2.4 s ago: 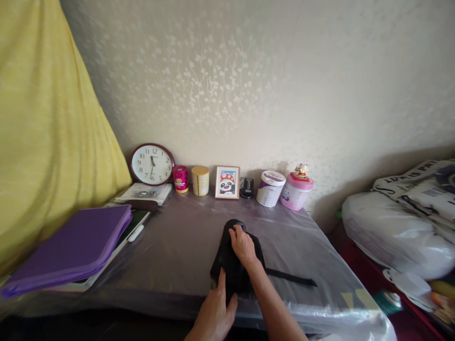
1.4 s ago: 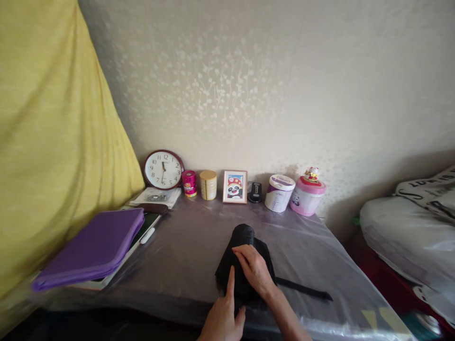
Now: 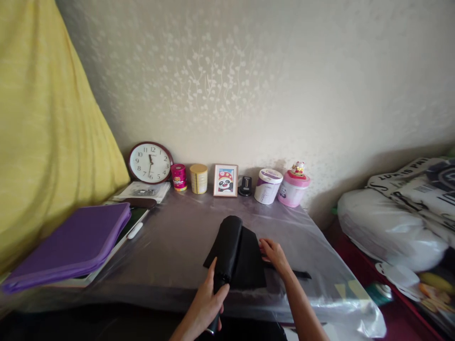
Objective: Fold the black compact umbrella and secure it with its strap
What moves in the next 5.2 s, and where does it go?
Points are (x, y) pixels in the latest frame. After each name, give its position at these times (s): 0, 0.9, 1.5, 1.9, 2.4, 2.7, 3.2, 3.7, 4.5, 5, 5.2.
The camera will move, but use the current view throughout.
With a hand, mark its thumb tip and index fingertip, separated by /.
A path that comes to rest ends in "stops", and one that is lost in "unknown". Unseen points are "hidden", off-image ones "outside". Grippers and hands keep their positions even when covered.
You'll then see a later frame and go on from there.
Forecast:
right hand: (261, 241)/(258, 242) (259, 242)/(257, 251) (241, 224)/(238, 228) (226, 228)/(227, 228) (217, 238)/(217, 234) (214, 244)/(215, 239) (217, 256)/(211, 256) (222, 221)/(218, 222) (254, 230)/(251, 240) (254, 237)/(253, 244) (254, 231)/(251, 240)

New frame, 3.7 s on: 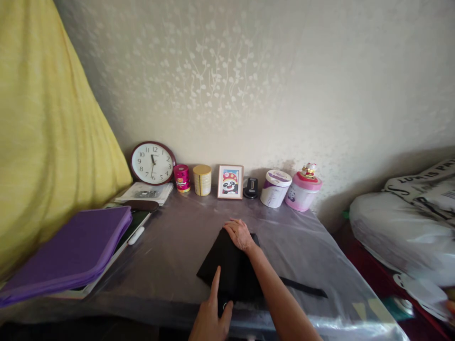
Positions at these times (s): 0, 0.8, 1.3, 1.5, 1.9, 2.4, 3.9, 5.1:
left hand: (232, 299)/(217, 269) (230, 290)/(213, 273) (224, 287)/(211, 271) (229, 291)/(212, 272) (234, 299)/(218, 274) (233, 304)/(218, 280) (235, 300)/(220, 274) (226, 290)/(212, 273)
right hand: (227, 227)/(222, 228) (261, 238)/(258, 248) (261, 245)/(260, 253) (261, 239)/(258, 248) (243, 229)/(240, 230) (222, 245)/(222, 235) (255, 228)/(252, 225) (258, 241)/(255, 247)

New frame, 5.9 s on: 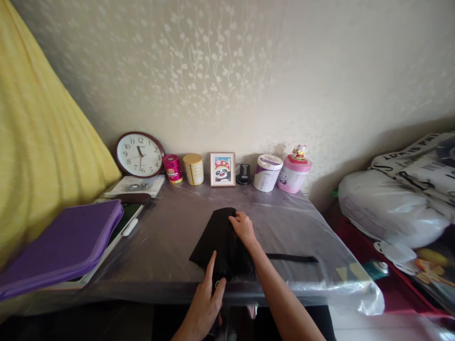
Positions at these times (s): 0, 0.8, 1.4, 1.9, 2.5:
right hand: (231, 217)/(233, 214) (212, 233)/(210, 228) (222, 241)/(214, 237) (232, 211)/(229, 207) (240, 227)/(240, 224)

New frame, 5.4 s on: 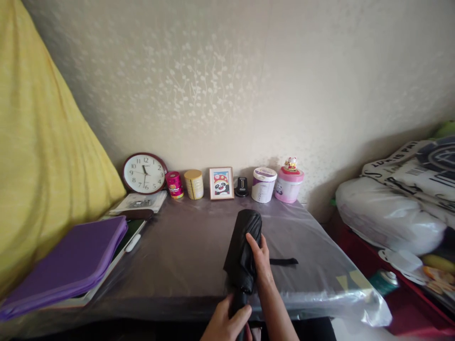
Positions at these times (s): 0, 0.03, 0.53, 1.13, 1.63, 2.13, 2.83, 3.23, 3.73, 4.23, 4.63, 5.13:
left hand: (251, 303)/(252, 305) (250, 301)/(254, 306) (259, 308)/(258, 315) (257, 305)/(256, 303) (251, 304)/(246, 284) (256, 307)/(255, 291) (253, 310)/(253, 288) (249, 311)/(235, 277) (250, 308)/(254, 309) (250, 308)/(241, 280) (248, 309)/(232, 272) (245, 306)/(234, 272)
right hand: (249, 235)/(253, 229) (250, 235)/(252, 229) (251, 236)/(259, 226) (255, 236)/(256, 231) (247, 237)/(255, 230) (249, 239)/(249, 236) (247, 240)/(245, 240) (240, 244)/(246, 239) (246, 242)/(246, 238) (241, 245)/(252, 233) (244, 244)/(247, 240) (243, 244)/(246, 242)

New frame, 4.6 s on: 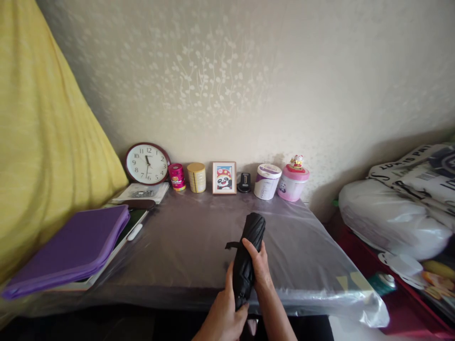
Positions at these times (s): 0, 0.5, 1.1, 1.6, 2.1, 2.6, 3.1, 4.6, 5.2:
black compact umbrella: (246, 260) (245, 258) (242, 253) (240, 254) stops
left hand: (248, 303)/(232, 266) (244, 300)/(234, 267) (235, 281)/(228, 248) (231, 278)/(234, 250) (230, 277)/(235, 250) (230, 279)/(237, 254) (229, 282)/(235, 255) (217, 288)/(228, 253) (219, 286)/(226, 251)
right hand: (246, 239)/(249, 236) (246, 240)/(248, 237) (241, 242)/(246, 239) (241, 245)/(251, 233) (246, 253)/(243, 255) (242, 248)/(240, 250) (239, 244)/(238, 247) (255, 249)/(253, 254) (248, 257)/(237, 254)

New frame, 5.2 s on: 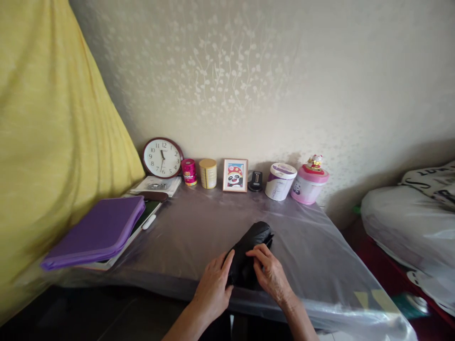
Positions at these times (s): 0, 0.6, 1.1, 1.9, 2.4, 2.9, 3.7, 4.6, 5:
black compact umbrella: (245, 254) (239, 247) (240, 247) (255, 242) (257, 239) (240, 236) (251, 252) stops
left hand: (226, 285)/(234, 251) (215, 256)/(215, 241) (206, 269)/(219, 236) (226, 263)/(231, 240) (219, 264)/(217, 265) (223, 267)/(222, 264) (231, 284)/(235, 260) (225, 281)/(229, 247) (224, 286)/(233, 254)
right hand: (257, 260)/(245, 255) (285, 260)/(277, 257) (285, 261)/(276, 258) (292, 263)/(283, 257) unknown

